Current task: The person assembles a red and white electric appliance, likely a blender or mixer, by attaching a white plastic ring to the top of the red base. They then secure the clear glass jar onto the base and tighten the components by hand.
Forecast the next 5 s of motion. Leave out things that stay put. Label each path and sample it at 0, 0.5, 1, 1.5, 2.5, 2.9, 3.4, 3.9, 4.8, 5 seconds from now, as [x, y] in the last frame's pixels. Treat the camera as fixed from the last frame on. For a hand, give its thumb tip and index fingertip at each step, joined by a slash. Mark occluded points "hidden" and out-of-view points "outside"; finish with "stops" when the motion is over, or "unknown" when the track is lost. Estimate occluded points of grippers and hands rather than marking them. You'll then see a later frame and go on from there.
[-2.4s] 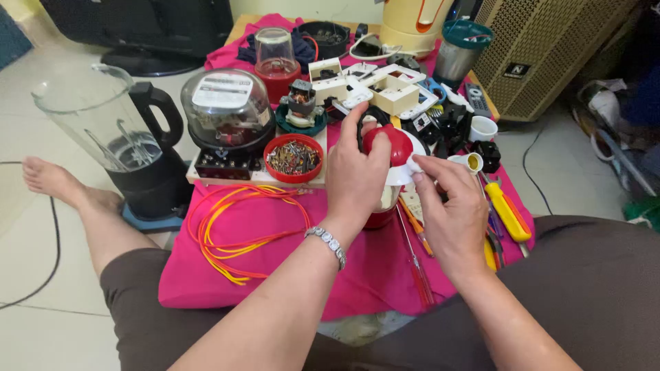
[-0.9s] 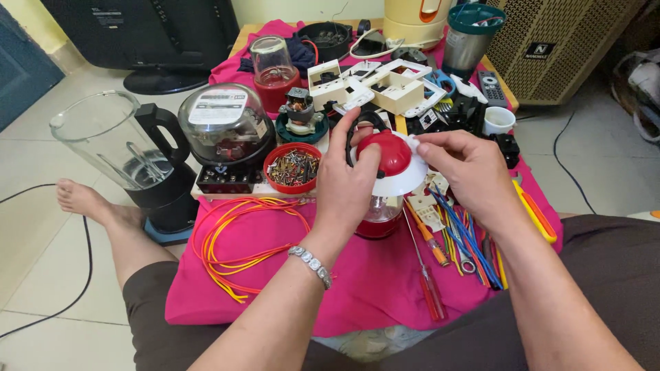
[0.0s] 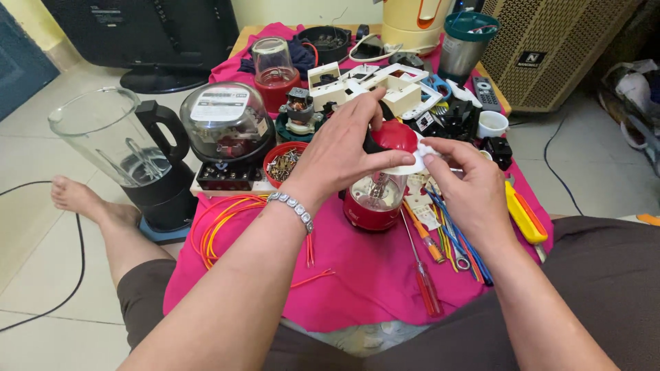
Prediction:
red and white lantern: [384, 170] [385, 183] [378, 183] [373, 187] [379, 181] [368, 181] [364, 175] stops
small white cleaning wipe: [425, 153] [419, 154] [413, 156] [407, 158] [423, 157] [408, 155] [403, 159] [381, 151] [369, 125] [368, 128]
left hand: [414, 160]/[378, 128] [446, 155]/[410, 138] [441, 163]/[407, 120] [419, 139]/[391, 123] [426, 116]/[374, 115] [389, 117]/[357, 120] [369, 114]/[357, 119] [363, 113]/[359, 123] [306, 80]/[346, 102] [304, 80]/[348, 105]
right hand: [431, 162]/[426, 145] [426, 137]/[422, 118] [415, 152]/[413, 147] [404, 151]/[396, 145] [417, 166]/[420, 147] [401, 161]/[403, 144] [396, 167]/[394, 155] [383, 155]/[378, 141] [355, 118]/[352, 124] [355, 121]/[355, 122]

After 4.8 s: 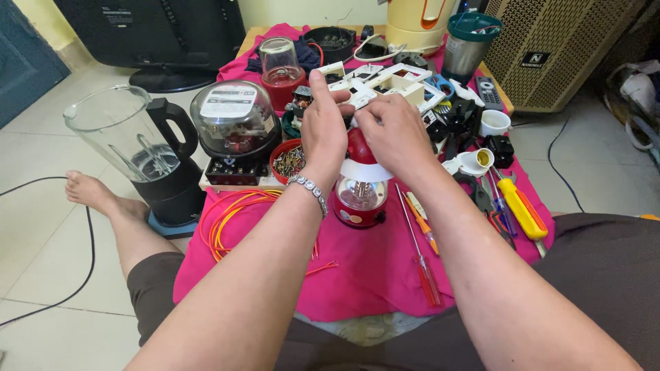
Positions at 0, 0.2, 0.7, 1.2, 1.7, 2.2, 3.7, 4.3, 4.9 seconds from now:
small white cleaning wipe: [373, 118] [372, 121] [359, 143] [382, 124] [364, 124] [358, 128] [389, 148] hidden hidden
left hand: [313, 73]/[351, 96] [311, 73]/[353, 99] [319, 76]/[358, 106] [320, 79]/[357, 108] [317, 79]/[355, 107] [315, 80]/[360, 104] [356, 113]/[356, 115] [343, 108]/[361, 108] [339, 99]/[359, 107]
right hand: [360, 111]/[357, 118] [360, 114]/[360, 116] [363, 141]/[359, 133] [368, 115]/[368, 121] [354, 120]/[357, 122] [345, 132]/[347, 124] [393, 162]/[389, 147] [381, 113]/[386, 116] [370, 114]/[370, 115]

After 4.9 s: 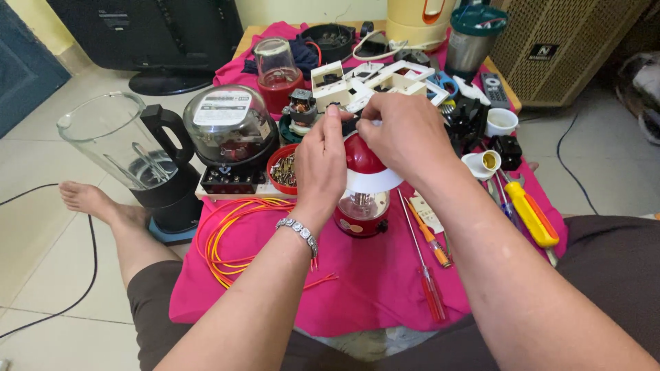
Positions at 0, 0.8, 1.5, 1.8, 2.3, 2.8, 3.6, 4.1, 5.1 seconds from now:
red and white lantern: [365, 178] [351, 187] [348, 193] [349, 195] [355, 186] [363, 181] [364, 180] [363, 181] [358, 182]
small white cleaning wipe: hidden [355, 137] [359, 144] [360, 147] [364, 152] [399, 164] [397, 147] [391, 172] [390, 181]
left hand: [330, 110]/[354, 116] [302, 96]/[332, 84] [304, 89]/[337, 77] [306, 87]/[338, 75] [319, 91]/[347, 92] [359, 130]/[359, 116] [379, 121]/[376, 108] [339, 118]/[342, 105] [368, 151]/[377, 114]
right hand: [365, 123]/[366, 123] [343, 142]/[342, 132] [336, 151]/[334, 148] [335, 154]/[336, 155] [368, 167]/[364, 150] [400, 174]/[402, 166] [399, 151]/[397, 141] [393, 178]/[391, 166] [386, 184]/[389, 174]

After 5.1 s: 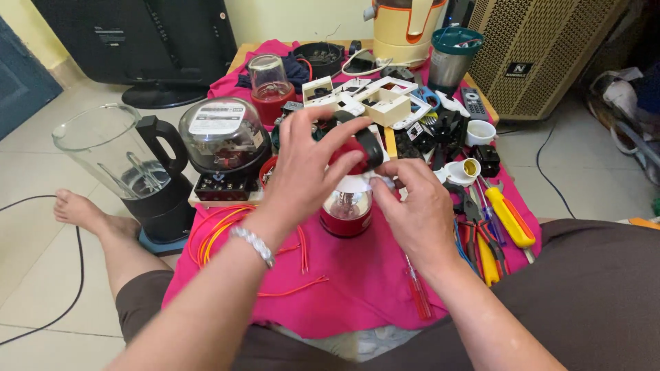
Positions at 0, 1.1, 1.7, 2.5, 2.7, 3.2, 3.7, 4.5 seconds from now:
small white cleaning wipe: [378, 180] [374, 169] [380, 139] [384, 135] [387, 148] [389, 156] [386, 158] [381, 161]
left hand: [357, 152]/[366, 118] [353, 104]/[344, 131] [369, 128]/[345, 131] [367, 130]/[347, 132] [366, 128]/[348, 133] [358, 131]/[342, 132] [372, 131]/[387, 117] [369, 125]/[376, 93]
right hand: [375, 183]/[377, 174] [379, 181]/[377, 169] [384, 145]/[385, 141] [385, 145]/[386, 135] [392, 162]/[391, 152] [396, 165]/[393, 154] [381, 153]/[380, 143] [382, 169]/[385, 160]

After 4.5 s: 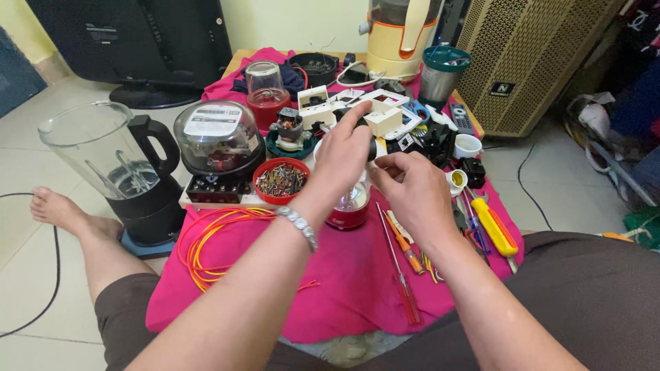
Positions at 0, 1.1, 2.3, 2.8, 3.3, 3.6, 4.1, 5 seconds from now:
red and white lantern: [351, 181] [346, 186] [338, 195] [336, 197] [339, 197] stops
small white cleaning wipe: [373, 167] [385, 166] [368, 182] [351, 150] [383, 189] [387, 173] [355, 152] [371, 164]
left hand: [364, 132]/[371, 102] [387, 131]/[350, 137] [325, 132]/[325, 140] [319, 134]/[324, 141] [323, 134]/[327, 141] [319, 131]/[325, 139] [322, 132]/[328, 139] [321, 140]/[325, 146]
right hand: [374, 174]/[377, 166] [386, 177]/[389, 169] [364, 196]/[371, 189] [360, 155]/[357, 152] [382, 181]/[383, 187] [383, 172]/[389, 175] [361, 159]/[362, 150] [376, 171]/[373, 159]

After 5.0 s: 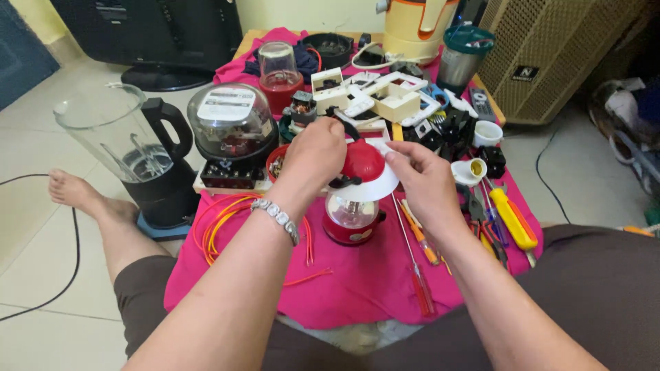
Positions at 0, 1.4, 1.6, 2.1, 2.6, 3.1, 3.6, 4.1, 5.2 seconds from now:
red and white lantern: [356, 185] [364, 181] [360, 183] [358, 180] [360, 185] [359, 179] [360, 179] [357, 169] [353, 178]
small white cleaning wipe: [386, 150] [395, 156] [393, 160] [397, 157] [398, 160] [393, 148] [375, 141] [358, 134] [383, 143]
left hand: [335, 126]/[338, 132] [349, 130]/[364, 143] [363, 132]/[363, 139] [381, 183]/[363, 140] [397, 126]/[348, 137] [374, 115]/[354, 129] [381, 116]/[372, 119] [400, 169]/[396, 152] [398, 169]/[385, 164]
right hand: [391, 158]/[388, 145] [407, 181]/[395, 160] [406, 186]/[390, 163] [403, 174]/[402, 157] [398, 171]/[402, 161] [395, 159]/[397, 150] [389, 143]/[382, 140] [367, 138]/[356, 134] [397, 152]/[386, 144]

